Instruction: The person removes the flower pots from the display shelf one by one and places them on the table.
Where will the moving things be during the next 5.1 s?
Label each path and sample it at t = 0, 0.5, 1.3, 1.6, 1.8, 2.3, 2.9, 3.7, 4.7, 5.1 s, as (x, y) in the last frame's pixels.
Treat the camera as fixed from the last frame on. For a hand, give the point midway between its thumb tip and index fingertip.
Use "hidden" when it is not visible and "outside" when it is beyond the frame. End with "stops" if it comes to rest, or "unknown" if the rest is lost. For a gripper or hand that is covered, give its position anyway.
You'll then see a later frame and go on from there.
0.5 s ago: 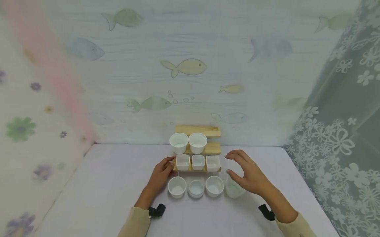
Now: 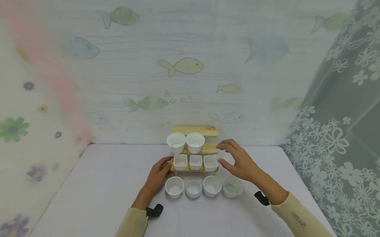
round white plastic flower pot: (195, 143) (195, 143) (195, 143) (196, 150) (196, 148) (198, 144) (206, 145) (219, 149) (241, 159) (248, 163)
left hand: (171, 160) (173, 167) (173, 172) (173, 172) (173, 169) (172, 165) stops
right hand: (216, 154) (211, 153) (203, 154) (203, 155) (202, 154) (204, 150) (212, 152) (225, 157) (247, 169) (253, 173)

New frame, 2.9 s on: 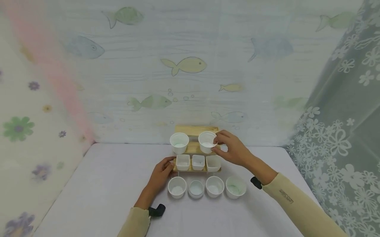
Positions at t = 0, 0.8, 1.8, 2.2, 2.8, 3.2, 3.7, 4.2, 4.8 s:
round white plastic flower pot: (207, 142) (220, 145) (241, 156) (247, 161) (258, 169) (259, 175) (258, 181) (256, 185) (259, 188)
right hand: (212, 147) (225, 153) (245, 166) (251, 170) (260, 179) (261, 185) (261, 191) (261, 193) (261, 196)

